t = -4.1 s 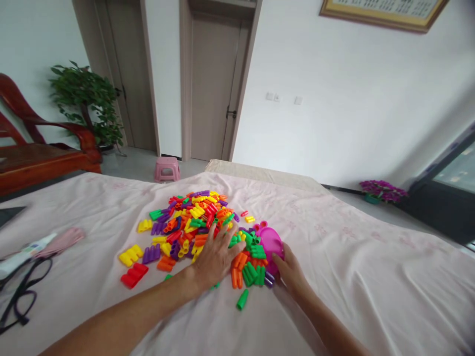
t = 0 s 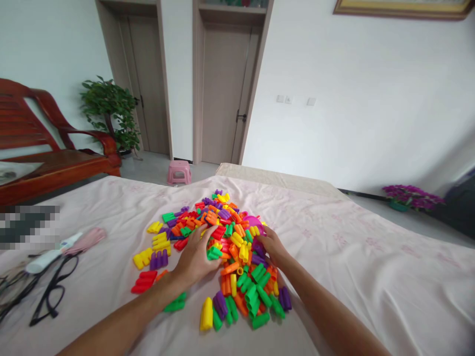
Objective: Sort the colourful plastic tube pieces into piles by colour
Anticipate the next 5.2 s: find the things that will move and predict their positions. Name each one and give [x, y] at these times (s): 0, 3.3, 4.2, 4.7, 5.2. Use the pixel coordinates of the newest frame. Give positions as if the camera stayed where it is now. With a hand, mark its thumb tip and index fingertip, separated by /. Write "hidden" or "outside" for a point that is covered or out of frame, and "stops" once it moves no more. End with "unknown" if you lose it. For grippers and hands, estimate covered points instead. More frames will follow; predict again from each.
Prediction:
pink paw-shaped plastic scoop: [254, 223] [323, 249] [253, 220] [265, 219] [276, 218]
heap of colourful plastic tube pieces: [219, 252] [200, 239] [209, 242] [217, 239] [219, 238]
left hand: [216, 257]/[217, 228] [257, 267]/[261, 258] unknown
right hand: [256, 238]/[252, 234] [325, 258]/[323, 254] [264, 230]/[261, 218] unknown

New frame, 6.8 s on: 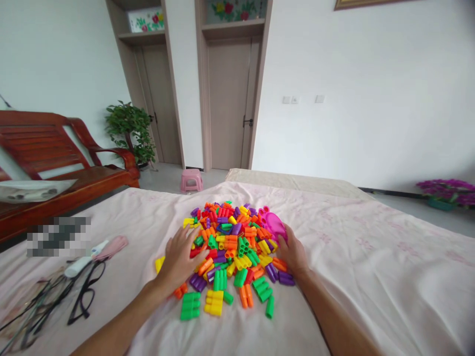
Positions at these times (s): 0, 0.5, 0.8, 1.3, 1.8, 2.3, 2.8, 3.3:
heap of colourful plastic tube pieces: [226, 249] [233, 249] [235, 249] [236, 250] [237, 248] [237, 246] [239, 247] [237, 240]
left hand: [205, 248]/[201, 228] [221, 268]/[215, 235] [236, 242]/[235, 219] [225, 269]/[223, 233] [221, 264]/[225, 234] [239, 236]/[240, 218] [257, 244]/[256, 222] [233, 263]/[251, 256]

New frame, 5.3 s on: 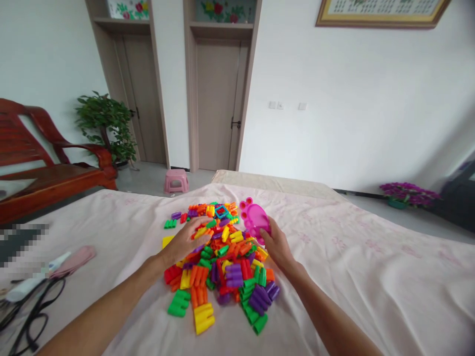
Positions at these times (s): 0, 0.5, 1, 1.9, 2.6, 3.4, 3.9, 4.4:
pink paw-shaped plastic scoop: [256, 220] [267, 243] [259, 230] [266, 230] [253, 214] [241, 213] [250, 199] [235, 200]
heap of colourful plastic tube pieces: [221, 257] [222, 257] [226, 261] [218, 248] [220, 254] [221, 260] stops
left hand: [208, 237]/[212, 221] [208, 273]/[207, 235] [231, 241]/[230, 218] [250, 310]/[256, 299] [212, 209]/[209, 198] [210, 241]/[216, 222] [195, 205]/[190, 203] [213, 202]/[214, 206]
right hand: [263, 230]/[261, 219] [274, 252]/[270, 243] [261, 243]/[260, 235] [272, 242]/[270, 233] [259, 225]/[258, 215] [246, 227]/[244, 215] [254, 205]/[254, 198] [241, 210]/[238, 201]

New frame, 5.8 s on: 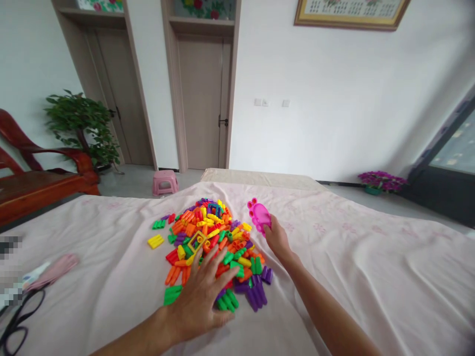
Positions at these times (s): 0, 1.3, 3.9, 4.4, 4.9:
pink paw-shaped plastic scoop: [260, 216] [167, 231] [154, 232] [147, 234] [151, 230]
left hand: [230, 315]/[240, 270] [158, 220]/[156, 222] [146, 228]/[133, 222] [138, 234]/[124, 228] [145, 226]/[145, 217]
right hand: [267, 224]/[265, 216] [284, 228]/[286, 220] unknown

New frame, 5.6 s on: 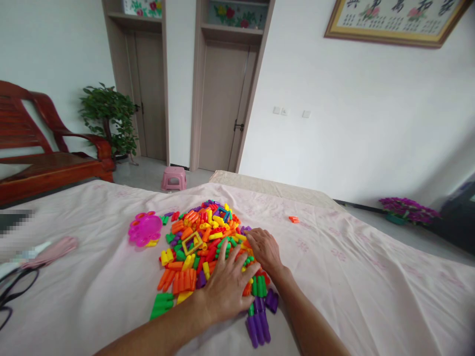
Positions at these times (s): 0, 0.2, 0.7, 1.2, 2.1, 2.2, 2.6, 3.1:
heap of colourful plastic tube pieces: [209, 255] [211, 257] [195, 260] [182, 261] [170, 256] [171, 255] [168, 247] [176, 246]
orange plastic tube piece: [293, 220] [293, 220] [293, 220] [293, 220] [291, 219] [283, 218] hidden hidden
left hand: [260, 298]/[261, 268] [237, 279]/[241, 257] [184, 255]/[197, 243] outside/[277, 325] [230, 309]/[248, 315] [224, 304]/[242, 298] [196, 288]/[206, 276] [246, 222]/[243, 211]
right hand: [249, 236]/[244, 234] [266, 235]/[264, 230] [234, 248]/[233, 233] [262, 231]/[255, 229] [292, 222]/[292, 216] [284, 222]/[283, 216] [232, 239]/[230, 228] [258, 232]/[257, 225]

